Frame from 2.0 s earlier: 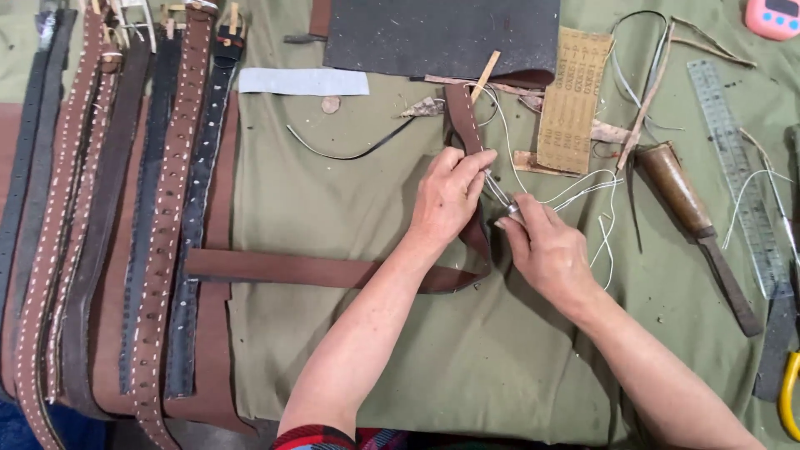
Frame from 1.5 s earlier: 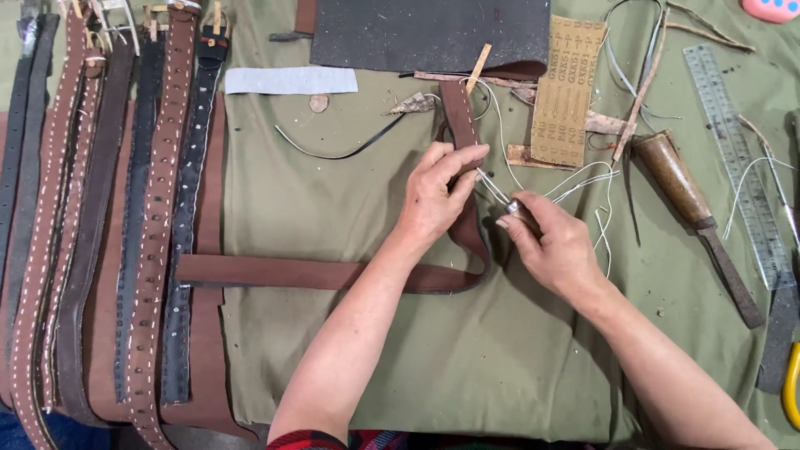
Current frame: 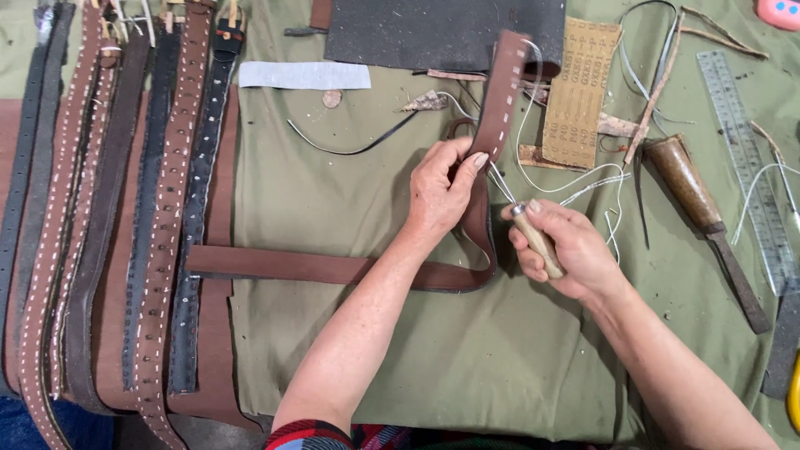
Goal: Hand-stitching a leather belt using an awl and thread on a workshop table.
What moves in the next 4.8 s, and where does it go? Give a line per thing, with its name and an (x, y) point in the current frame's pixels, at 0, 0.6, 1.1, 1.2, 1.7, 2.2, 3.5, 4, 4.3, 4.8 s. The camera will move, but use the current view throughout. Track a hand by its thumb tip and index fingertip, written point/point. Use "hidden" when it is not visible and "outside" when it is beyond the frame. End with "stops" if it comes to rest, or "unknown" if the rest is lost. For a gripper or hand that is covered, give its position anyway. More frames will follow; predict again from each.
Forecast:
brown leather belt strap: (481, 260) (487, 258) (488, 252) (473, 231) (490, 244) stops
wooden-handled stitching awl: (526, 226) (530, 225) (524, 217) (505, 238) (535, 209) (528, 212) (532, 216) (529, 217) (527, 223) (518, 217)
white stitching thread: (569, 188) (571, 185) (571, 189) (545, 208) (558, 187) stops
left hand: (477, 154)/(474, 146) (494, 166)/(494, 117) (484, 168)/(494, 148) (457, 151)/(457, 130) (495, 164)/(489, 129) (496, 170)/(484, 121) (486, 174)/(481, 172) (485, 179)/(484, 176) stops
right hand: (530, 205)/(517, 220) (535, 202)/(512, 213) (518, 224)/(517, 207) (510, 247)/(498, 236) (537, 213)/(526, 203) (527, 215)/(519, 212) (516, 219)/(528, 200) (521, 223)/(522, 206) (530, 215)/(517, 217) (525, 220)/(515, 218)

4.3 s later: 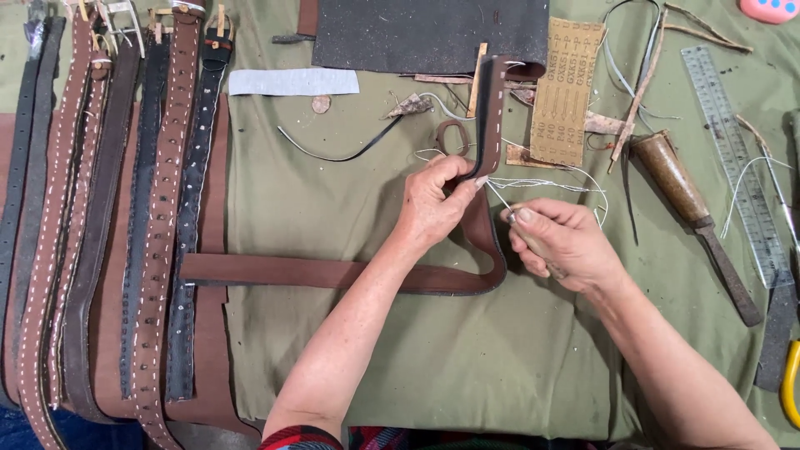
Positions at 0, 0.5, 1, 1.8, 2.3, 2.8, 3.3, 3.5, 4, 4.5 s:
brown leather belt strap: (486, 247) (484, 247) (498, 257) (509, 269) (506, 270) (510, 265) (447, 282) (387, 276) (488, 241) (439, 237)
white stitching thread: (545, 184) (545, 184) (492, 169) (541, 208) (507, 214) (511, 192) (498, 190) (492, 212) (528, 225) (499, 203)
left hand: (475, 181)/(476, 177) (474, 183)/(476, 177) (479, 193)/(503, 182) (527, 210)/(543, 179) (474, 172)/(465, 154) (523, 210)/(532, 245) (468, 281)/(486, 214) (441, 234)/(447, 168) (524, 265)/(517, 231) (557, 209)/(559, 240)
right hand: (520, 213)/(508, 216) (516, 218)/(506, 216) (519, 214)/(521, 193) (570, 206)/(524, 194) (571, 206)/(517, 197) (584, 200)/(527, 192) (592, 196)/(537, 194) (572, 209)/(522, 206) (556, 218)/(515, 215) (564, 208)/(517, 201)

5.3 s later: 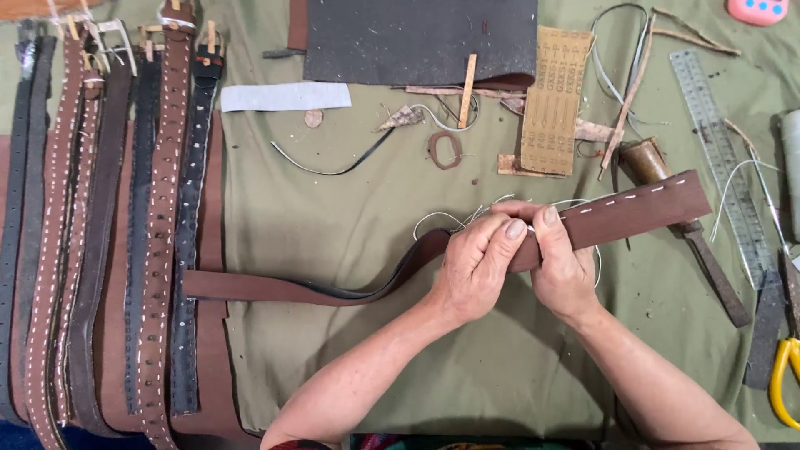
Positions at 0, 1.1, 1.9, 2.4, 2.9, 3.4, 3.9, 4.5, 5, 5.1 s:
brown leather belt strap: (432, 244) (439, 241) (499, 269) (509, 291) (527, 262) (536, 266) (522, 288) (511, 277) (521, 256) (530, 253)
wooden-handled stitching awl: hidden hidden (542, 278) (568, 283) hidden hidden hidden hidden (550, 288) (548, 285)
white stitching thread: (488, 209) (507, 209) (518, 228) (524, 233) (518, 241) (516, 243) (510, 264) (512, 256) (508, 225) (506, 227)
left hand: (526, 204)/(519, 249) (524, 229)/(527, 255) (509, 212)/(525, 177) (524, 251)/(529, 234) (518, 245)/(521, 236) (515, 250)/(521, 242) (519, 262)/(528, 262) (520, 243)/(536, 241) (496, 248)/(520, 235) (509, 255)/(522, 229)
right hand: (544, 207)/(495, 202) (548, 215)/(506, 212) (542, 294)/(528, 296) (579, 289)/(542, 298) (552, 298)/(556, 283) (552, 303)/(548, 288) (552, 310)/(555, 287) (564, 318)/(571, 288) (537, 302)/(541, 277) (539, 300)/(546, 272)

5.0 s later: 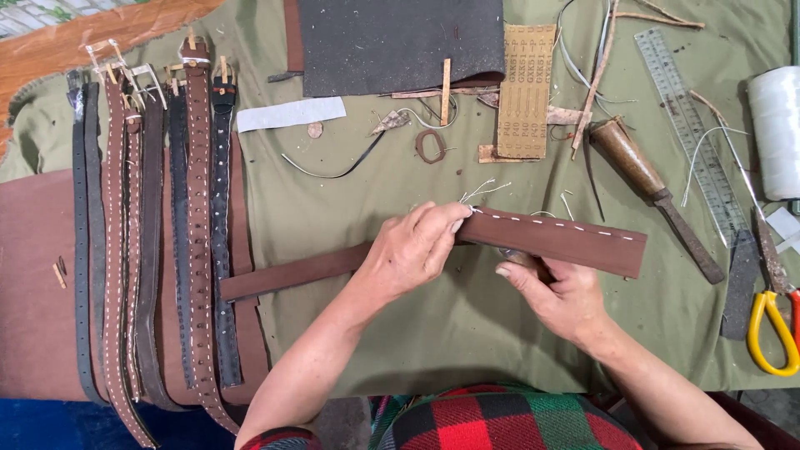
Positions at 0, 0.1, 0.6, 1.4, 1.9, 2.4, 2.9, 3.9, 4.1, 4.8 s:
brown leather belt strap: (472, 230) (478, 227) (458, 207) (449, 237) (437, 226) (450, 229) (437, 233) (440, 246) stops
wooden-handled stitching awl: (518, 257) (519, 255) (503, 249) (495, 263) (496, 259) (491, 253) (497, 267) (494, 262) (494, 262) (490, 270)
white stitching thread: (471, 206) (469, 208) (539, 219) (528, 208) (493, 197) (484, 216) (472, 217) stops
left hand: (453, 225)/(470, 213) (462, 230)/(471, 208) (461, 206)/(443, 212) (451, 205)/(468, 199) (458, 230)/(462, 197) (444, 218)/(456, 197) (430, 202)/(430, 170) (438, 228)/(440, 195) (436, 226)/(402, 170) (445, 242)/(437, 234)
right hand: (508, 271)/(509, 249) (512, 269)/(516, 245) (494, 266)/(504, 240) (499, 267)/(481, 263) (486, 274)/(495, 230) (488, 270)/(486, 240) (500, 268)/(478, 272) (490, 274)/(482, 258) (489, 277)/(485, 256) (488, 285)/(478, 267)

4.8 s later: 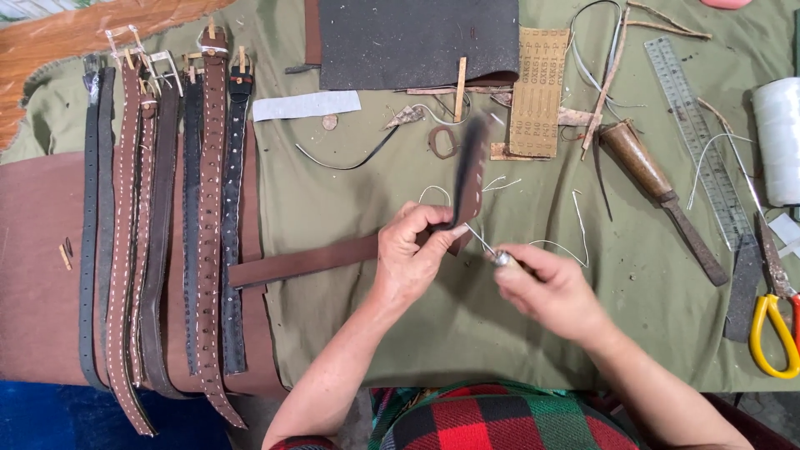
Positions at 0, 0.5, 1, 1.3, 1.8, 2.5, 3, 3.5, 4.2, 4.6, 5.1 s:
brown leather belt strap: (452, 235) (462, 246) (462, 273) (470, 270) (455, 264) (452, 269) (450, 269) (445, 259) (459, 275) (462, 281) (469, 267)
wooden-handled stitching awl: (502, 260) hidden hidden hidden (521, 301) (511, 301) (506, 301) (518, 283) (520, 289) (513, 285) hidden
white stitching thread: (531, 243) (531, 243) (505, 231) (505, 241) (492, 247) (491, 255) (492, 248) (480, 243) (486, 237) (481, 240) (476, 251)
left hand: (461, 230)/(454, 221) (458, 236)/(467, 225) (457, 261)/(458, 262) (454, 261)/(461, 270) (479, 275)/(492, 251) (484, 278)/(486, 253) (483, 281)/(485, 257) (483, 260)/(485, 231) (470, 244)/(474, 242) (466, 245)/(466, 248) (461, 251)/(461, 256)
right hand: (501, 274)/(491, 257) (495, 261)/(512, 299) (512, 297)/(502, 280) (499, 299)/(493, 250) (533, 275)/(497, 293) (512, 296)/(505, 316) (515, 290)/(506, 320) (525, 280)/(494, 255) (531, 279)/(503, 301) (524, 280)/(509, 302) (516, 289)/(514, 278)

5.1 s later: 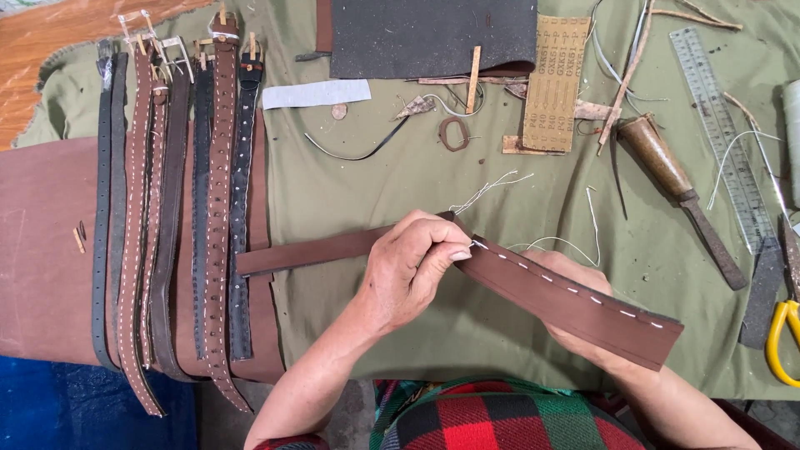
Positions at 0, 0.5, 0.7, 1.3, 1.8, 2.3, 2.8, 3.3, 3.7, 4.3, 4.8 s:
brown leather belt strap: (472, 260) (460, 272) (457, 275) (462, 247) (458, 229) (454, 235) (463, 230) (461, 233) (467, 232) (440, 221) (454, 225)
wooden-handled stitching awl: hidden hidden hidden (498, 266) (493, 263) (503, 252) (508, 264) (500, 255) (510, 261) (524, 258) (510, 259)
white stitching thread: (481, 245) (497, 250) (470, 259) (469, 219) (540, 236) (488, 205) (491, 202) (488, 196) (485, 194) (476, 209) (481, 218)
left hand: (465, 244)/(465, 249) (469, 247)/(469, 250) (472, 241)/(470, 248) (455, 221)/(463, 216) (461, 204)/(442, 210) (463, 196)/(452, 181) (462, 215)/(472, 196) (452, 203)/(468, 187) (470, 203)/(474, 184) (427, 176)/(412, 150) (441, 213)/(429, 176)
right hand: (521, 284)/(520, 273) (518, 293)/(515, 279) (521, 291)/(509, 290) (508, 265)/(497, 270) (499, 246)/(478, 265) (512, 249)/(494, 261) (514, 246)/(490, 263) (502, 246)/(492, 274) (512, 261)/(494, 258) (512, 272)/(513, 253) (513, 270)/(494, 259)

